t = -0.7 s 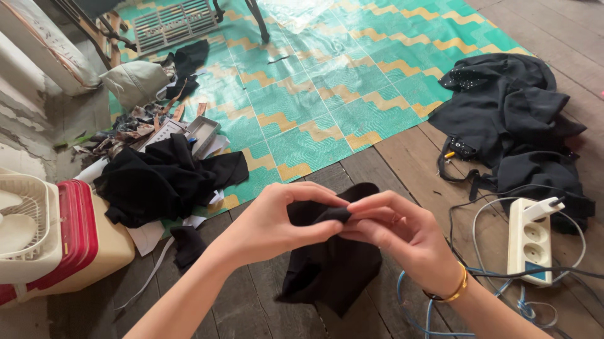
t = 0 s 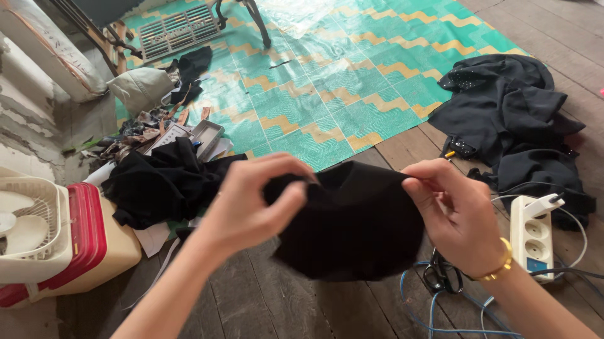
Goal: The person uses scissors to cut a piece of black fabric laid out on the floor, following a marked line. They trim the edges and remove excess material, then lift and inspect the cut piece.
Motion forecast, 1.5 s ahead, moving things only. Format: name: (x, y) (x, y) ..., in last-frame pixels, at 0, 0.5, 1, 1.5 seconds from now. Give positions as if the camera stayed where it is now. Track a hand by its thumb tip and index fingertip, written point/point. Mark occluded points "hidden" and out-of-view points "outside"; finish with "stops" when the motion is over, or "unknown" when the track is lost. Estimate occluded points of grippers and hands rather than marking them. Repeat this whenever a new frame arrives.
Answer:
cut piece of black fabric: (347, 222) (399, 216) (403, 205) (315, 148)
left hand: (307, 193)/(316, 185) (336, 205)/(341, 197) (353, 178)/(355, 163) (308, 87)/(312, 53)
right hand: (408, 184)/(410, 179) (436, 162)/(434, 152) (445, 159)/(440, 152) (383, 205)/(382, 193)

